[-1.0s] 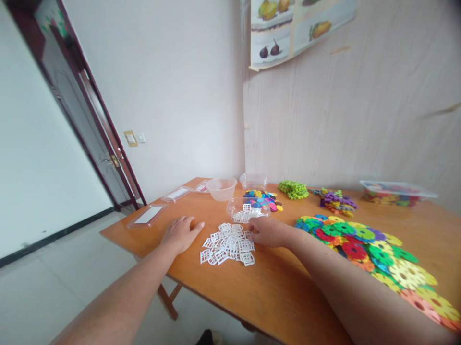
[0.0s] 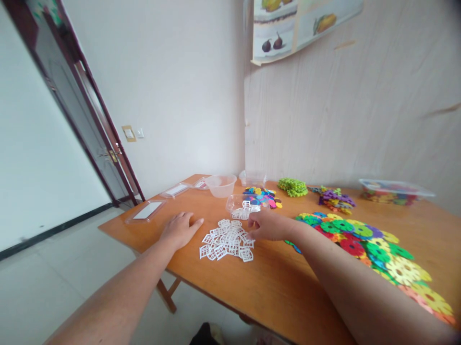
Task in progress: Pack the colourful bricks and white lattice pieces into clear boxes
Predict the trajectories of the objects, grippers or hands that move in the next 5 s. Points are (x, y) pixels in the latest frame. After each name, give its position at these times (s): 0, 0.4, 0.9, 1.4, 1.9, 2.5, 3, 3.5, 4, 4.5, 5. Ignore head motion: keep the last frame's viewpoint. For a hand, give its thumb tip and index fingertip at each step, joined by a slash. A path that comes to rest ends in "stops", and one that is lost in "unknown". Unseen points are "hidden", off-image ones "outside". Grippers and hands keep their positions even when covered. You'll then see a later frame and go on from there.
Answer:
white lattice piece: (246, 237) (247, 235) (253, 200) hidden hidden hidden hidden hidden hidden hidden hidden
white lattice piece: hidden hidden hidden (242, 232) (249, 201) hidden hidden hidden hidden hidden hidden
white lattice piece: hidden hidden (248, 243) (248, 243) (248, 243) (248, 241) (249, 224) hidden hidden hidden hidden
white lattice piece: (246, 255) (246, 255) (246, 255) (246, 255) (246, 255) (246, 255) (246, 255) (246, 255) (249, 247) (254, 203) hidden
right hand: (250, 237)/(252, 231) (252, 237)/(255, 234) (258, 209)/(255, 207) (243, 237)/(246, 232) (250, 206)/(253, 207) (255, 248)/(247, 241) (253, 223)/(254, 220) (249, 244)/(251, 238) (251, 255)/(253, 246) (255, 206)/(255, 200) (257, 248)/(255, 241)

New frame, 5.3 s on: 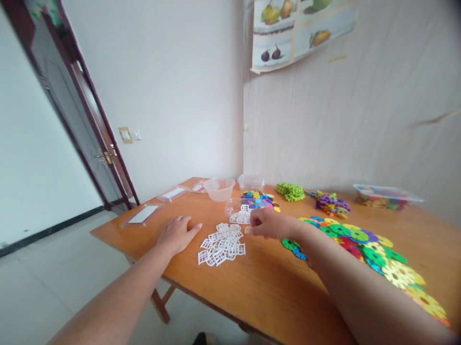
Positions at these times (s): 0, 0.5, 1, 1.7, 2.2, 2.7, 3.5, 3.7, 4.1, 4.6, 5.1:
white lattice piece: hidden hidden hidden (251, 240) (249, 204) hidden hidden hidden hidden hidden hidden
white lattice piece: hidden hidden hidden hidden hidden hidden hidden (252, 240) (251, 227) hidden hidden
right hand: (253, 233)/(256, 229) (234, 228)/(229, 227) (233, 241)/(235, 244) (255, 243)/(254, 239) (253, 207)/(256, 208) (251, 241)/(251, 237) (255, 239)/(252, 232) (256, 247)/(254, 240) (251, 227)/(253, 225) (254, 246)/(254, 238) (255, 242)/(255, 236)

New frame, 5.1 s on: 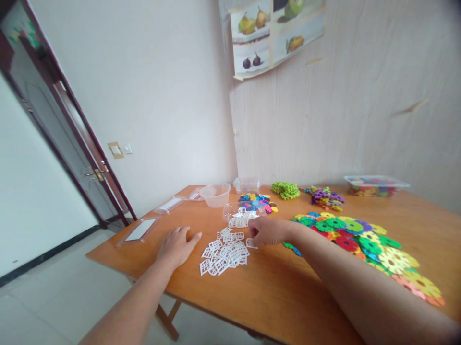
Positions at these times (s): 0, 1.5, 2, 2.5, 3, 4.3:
white lattice piece: (252, 243) (249, 207) hidden hidden hidden hidden
right hand: (255, 246)/(255, 239) (250, 212)/(246, 210) (235, 240)/(224, 237) (243, 241)/(236, 240) (252, 245)/(252, 242) (252, 244)/(253, 241)

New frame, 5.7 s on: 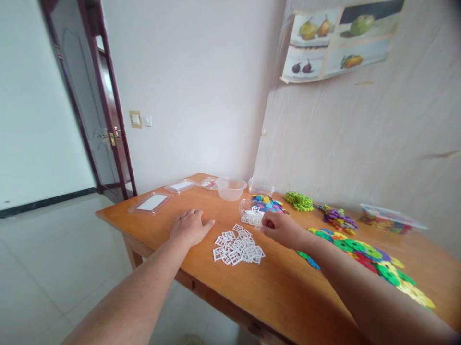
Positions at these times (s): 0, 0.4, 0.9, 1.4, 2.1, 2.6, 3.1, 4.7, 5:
white lattice piece: hidden hidden (256, 250) (265, 219) hidden hidden hidden hidden hidden
right hand: (264, 229)/(267, 230) (265, 228)/(262, 224) (261, 259)/(254, 250) (267, 222)/(267, 220) (265, 261)/(264, 251) (273, 213)/(274, 205) (266, 262)/(264, 252) unknown

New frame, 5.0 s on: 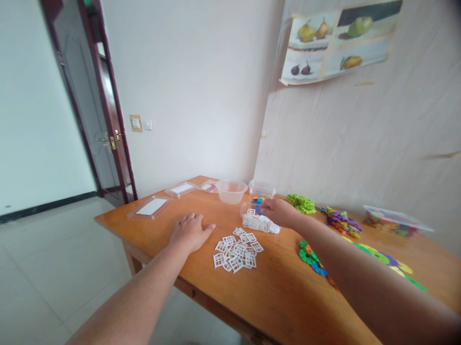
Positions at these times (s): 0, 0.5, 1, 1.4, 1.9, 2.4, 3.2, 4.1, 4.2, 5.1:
white lattice piece: hidden (249, 237) (247, 237) (261, 219) hidden hidden hidden hidden hidden hidden
white lattice piece: hidden hidden (260, 254) (260, 254) (262, 248) (253, 221) hidden hidden hidden hidden
right hand: (263, 211)/(263, 216) (252, 240)/(249, 237) (253, 239)/(255, 237) (266, 223)/(265, 221) (264, 250)/(267, 246) (263, 227)/(257, 226) (259, 223)/(258, 228) (263, 237)/(260, 242) (262, 236)/(261, 239) (269, 212)/(271, 212)

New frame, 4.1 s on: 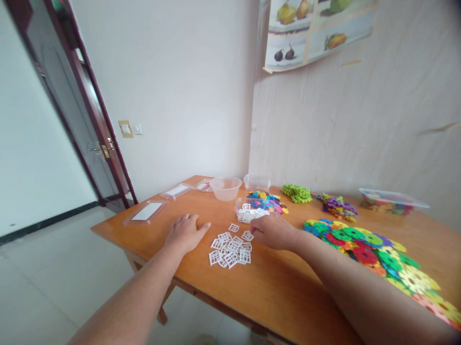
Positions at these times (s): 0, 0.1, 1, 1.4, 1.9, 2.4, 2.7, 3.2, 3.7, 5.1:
white lattice piece: (248, 236) (248, 236) (248, 236) (247, 236) (248, 236) (263, 201) hidden hidden hidden hidden
white lattice piece: (234, 228) (234, 228) (234, 228) (234, 228) (234, 228) (234, 228) (234, 228) (251, 234) (252, 237) hidden
right hand: (257, 231)/(255, 236) (256, 230)/(256, 233) (261, 206)/(263, 206) (248, 237)/(253, 232) (248, 239)/(254, 238) (262, 206)/(261, 204) (250, 229)/(240, 227) (254, 229)/(253, 232) (257, 242)/(257, 236) (256, 232)/(254, 236)

